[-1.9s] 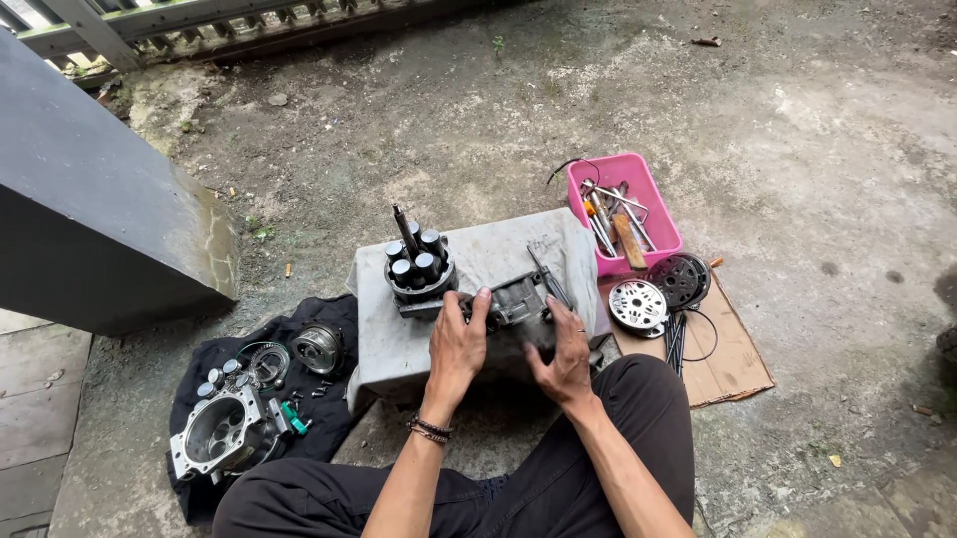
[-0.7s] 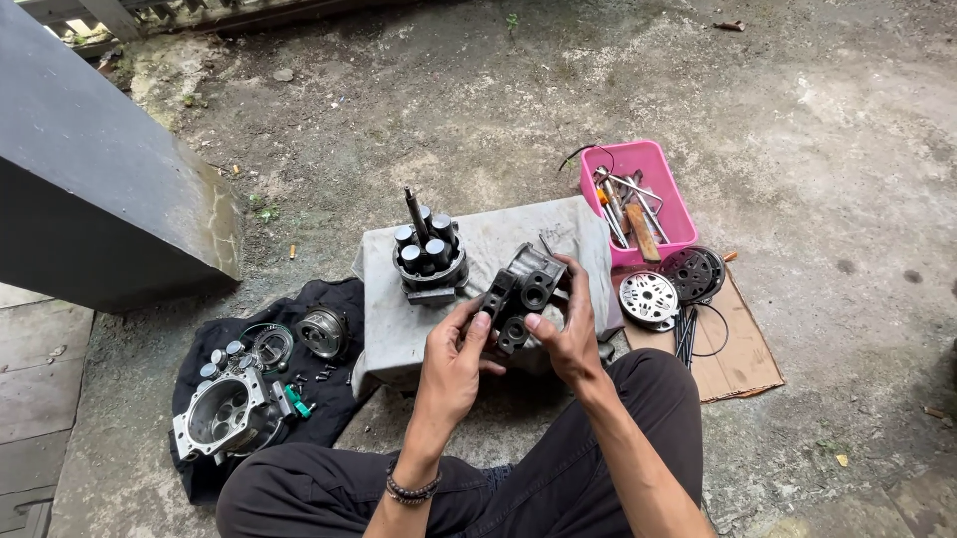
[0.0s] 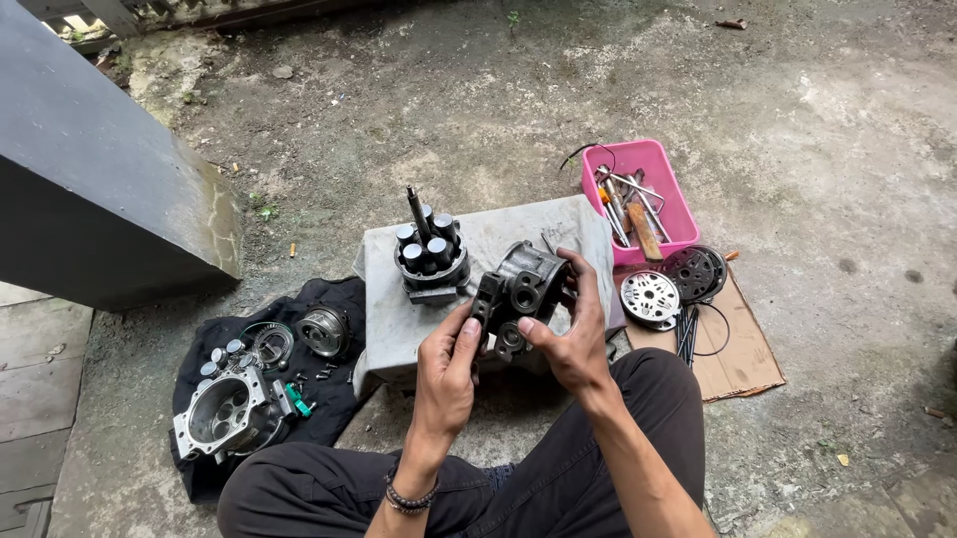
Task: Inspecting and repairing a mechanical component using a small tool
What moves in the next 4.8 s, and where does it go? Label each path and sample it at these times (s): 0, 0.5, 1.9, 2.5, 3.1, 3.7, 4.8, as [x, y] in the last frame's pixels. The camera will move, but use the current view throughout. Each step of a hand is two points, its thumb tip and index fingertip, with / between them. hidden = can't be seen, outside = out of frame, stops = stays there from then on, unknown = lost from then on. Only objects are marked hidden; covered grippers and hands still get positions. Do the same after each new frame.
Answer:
black-handled screwdriver: [547, 245] [547, 245] [547, 245] [574, 260] [628, 279] [618, 307] [614, 308]
left hand: [473, 321]/[497, 301] [481, 326]/[501, 305] [528, 330]/[505, 306] [501, 314]/[493, 308] [522, 307]/[509, 306] [524, 307]/[515, 307] [525, 311]/[510, 284]
right hand: [518, 327]/[560, 248] [525, 328]/[558, 249] [547, 323]/[548, 251] [564, 291]/[580, 263] [635, 296]/[630, 297] [603, 306]/[604, 306] [569, 333]/[563, 319]

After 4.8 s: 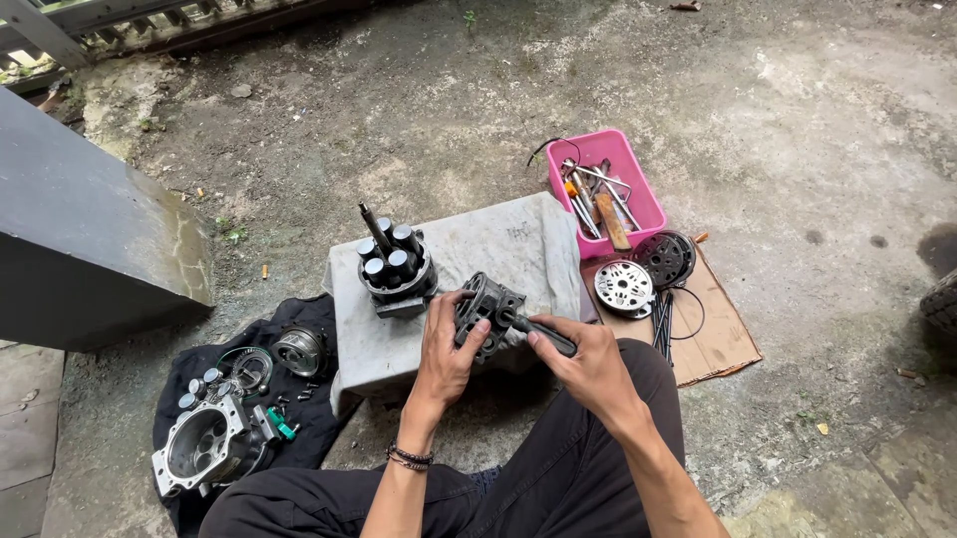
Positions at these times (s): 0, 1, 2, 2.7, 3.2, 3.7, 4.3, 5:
black-handled screwdriver: [535, 330] [575, 340] [552, 339] [582, 341] [585, 332] [581, 342] [578, 352] [531, 345]
left hand: [490, 320]/[475, 293] [486, 325]/[475, 298] [487, 323]/[478, 301] [485, 322]/[477, 298] [482, 305]/[481, 286] [476, 301]/[478, 286] [478, 319]/[476, 298] [479, 322]/[476, 300]
right hand: [534, 339]/[529, 325] [582, 345]/[573, 334] [552, 346]/[542, 336] [598, 337]/[583, 329] [602, 332]/[587, 324] [597, 347]/[587, 333] [589, 360]/[580, 345] [521, 350]/[525, 323]

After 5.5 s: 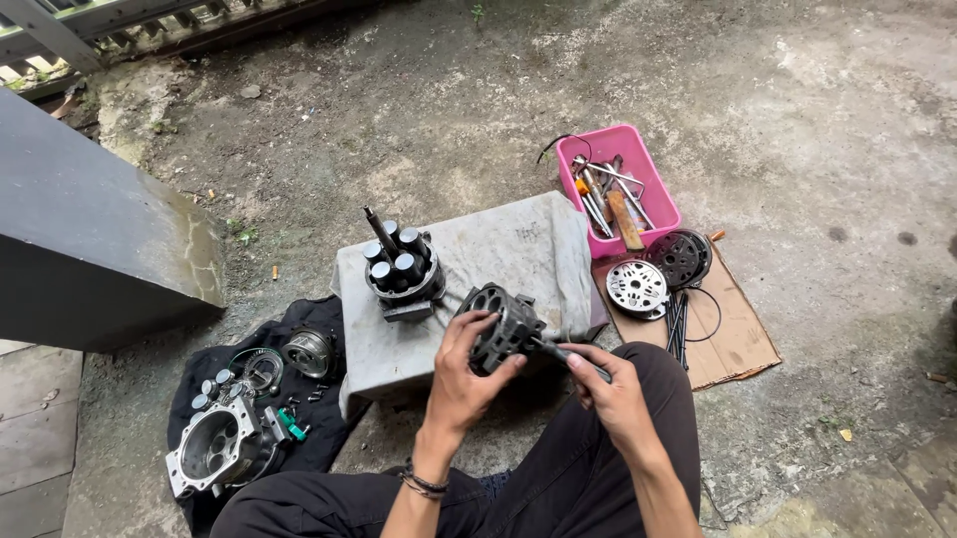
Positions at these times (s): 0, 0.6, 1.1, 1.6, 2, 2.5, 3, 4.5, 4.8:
round metal cylinder block with bores: [498, 329] [503, 335] [494, 337] [496, 342] [489, 344] [472, 367] [458, 354] [464, 365] [459, 364]
black-handled screwdriver: [568, 357] [576, 363] [574, 358] [576, 359] [567, 363] [570, 384] hidden [568, 382] [566, 387]
left hand: [526, 362]/[499, 318] [543, 376]/[508, 335] [541, 374]/[517, 354] [547, 379]/[511, 358] [540, 376]/[482, 354] [461, 377]/[447, 341] [441, 361]/[416, 328] [446, 387]/[393, 354] [436, 389]/[388, 363]
right hand: [571, 361]/[557, 350] [574, 376]/[565, 353] [579, 370]/[564, 353] [581, 369]/[568, 348] [576, 373]/[561, 353] [578, 398]/[562, 375] [552, 374]/[542, 352] [559, 386]/[547, 363] [574, 385]/[556, 365]

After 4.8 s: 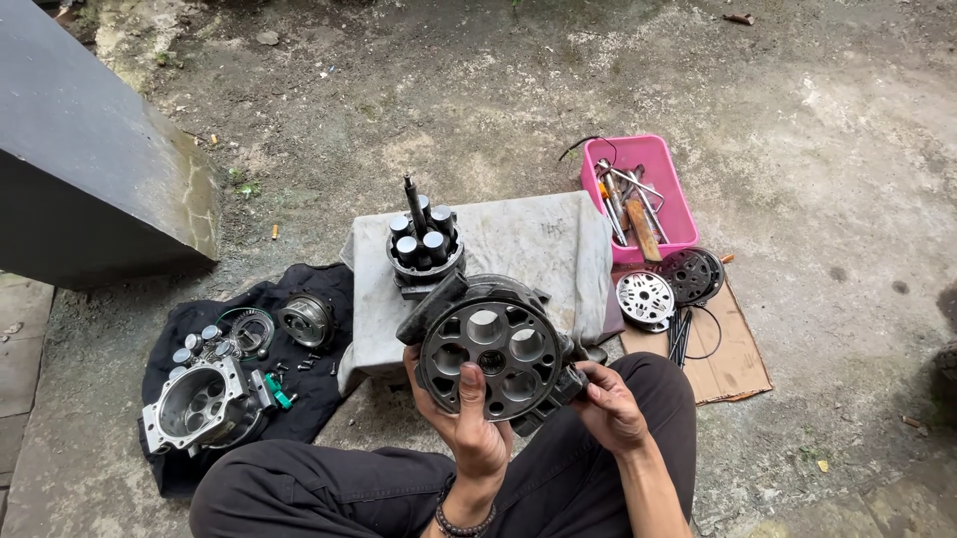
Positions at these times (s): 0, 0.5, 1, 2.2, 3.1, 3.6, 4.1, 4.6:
round metal cylinder block with bores: [492, 354] [491, 362] [485, 357] [482, 344] [499, 328] [494, 331] [497, 348] [500, 352]
black-handled screwdriver: [580, 392] [582, 386] [582, 385] [585, 382] [598, 415] [596, 421] [618, 394] [610, 391]
left hand: [469, 377]/[416, 343] [472, 388]/[410, 352] [461, 381]/[410, 349] [446, 363]/[430, 324] [453, 334]/[482, 312] [449, 346]/[474, 311] [462, 376]/[434, 331] [499, 383]/[476, 360]
right hand: [590, 391]/[572, 368] [587, 395]/[570, 373] [592, 395]/[574, 372] [595, 390]/[582, 367] [604, 435]/[597, 407] [597, 439]/[595, 408] [643, 407]/[625, 390] [627, 396]/[607, 377]

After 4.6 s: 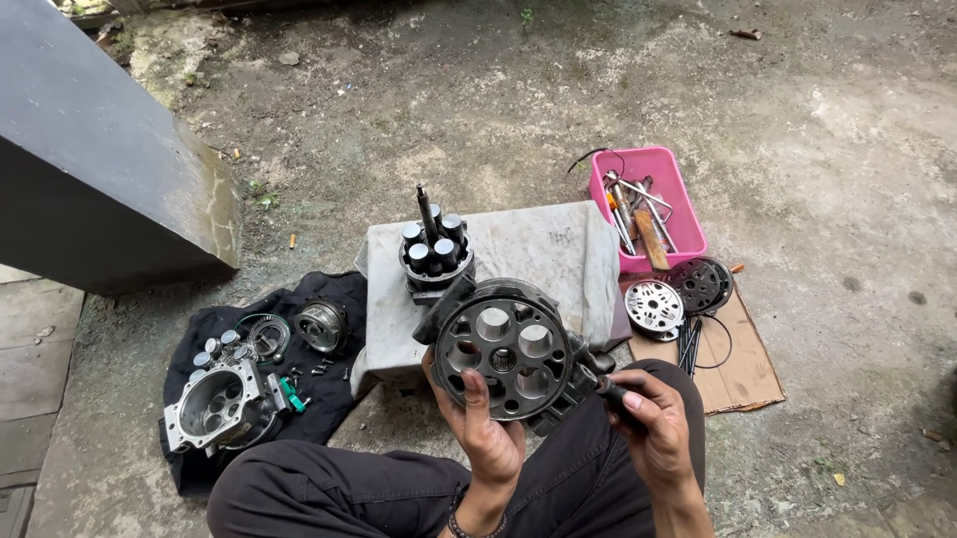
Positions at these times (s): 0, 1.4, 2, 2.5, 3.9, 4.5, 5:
round metal cylinder block with bores: [502, 354] [500, 362] [505, 352] [522, 359] [531, 409] [533, 435] [543, 443]
black-handled screwdriver: [613, 395] [611, 363] [569, 308] [566, 315] stops
left hand: [502, 385]/[479, 361] [467, 389]/[423, 350] [479, 364]/[454, 329] [497, 363]/[479, 336] [485, 400]/[489, 342] [471, 445]/[501, 378] [468, 434]/[491, 373]
right hand: [630, 400]/[611, 382] [626, 367]/[608, 354] [567, 322]/[579, 301] [591, 344]/[579, 295] [566, 399]/[557, 337] [566, 454]/[578, 355] [580, 436]/[565, 351]

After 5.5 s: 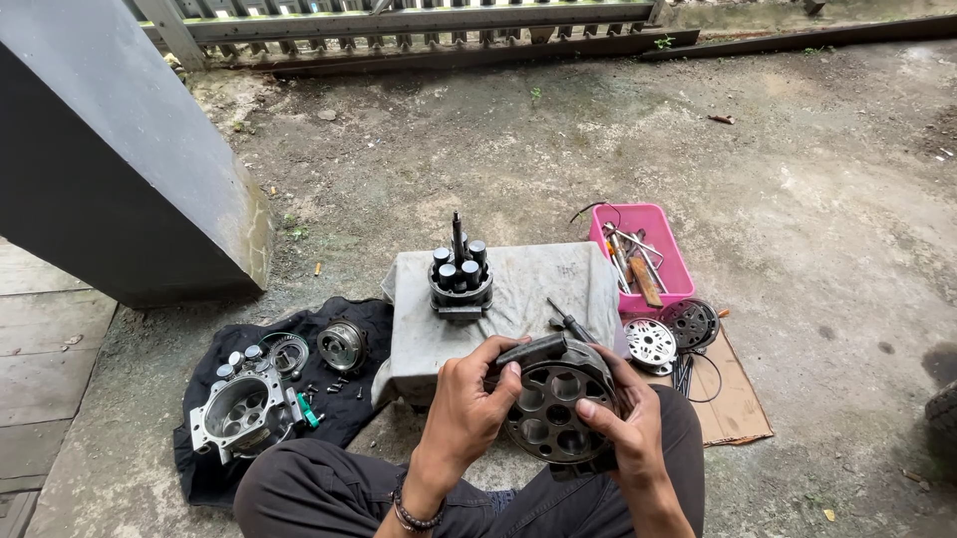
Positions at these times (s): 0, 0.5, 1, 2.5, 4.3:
round metal cylinder block with bores: [561, 403] [559, 404] [556, 402] [552, 397] [586, 392]
left hand: [516, 370]/[528, 351] [517, 368]/[529, 353] [510, 371]/[525, 354] [525, 345]/[517, 348] [556, 387]/[554, 346]
right hand: [581, 411]/[584, 348] [575, 416]/[583, 349] [577, 410]/[580, 348] [574, 393]/[570, 351] [609, 377]/[581, 367]

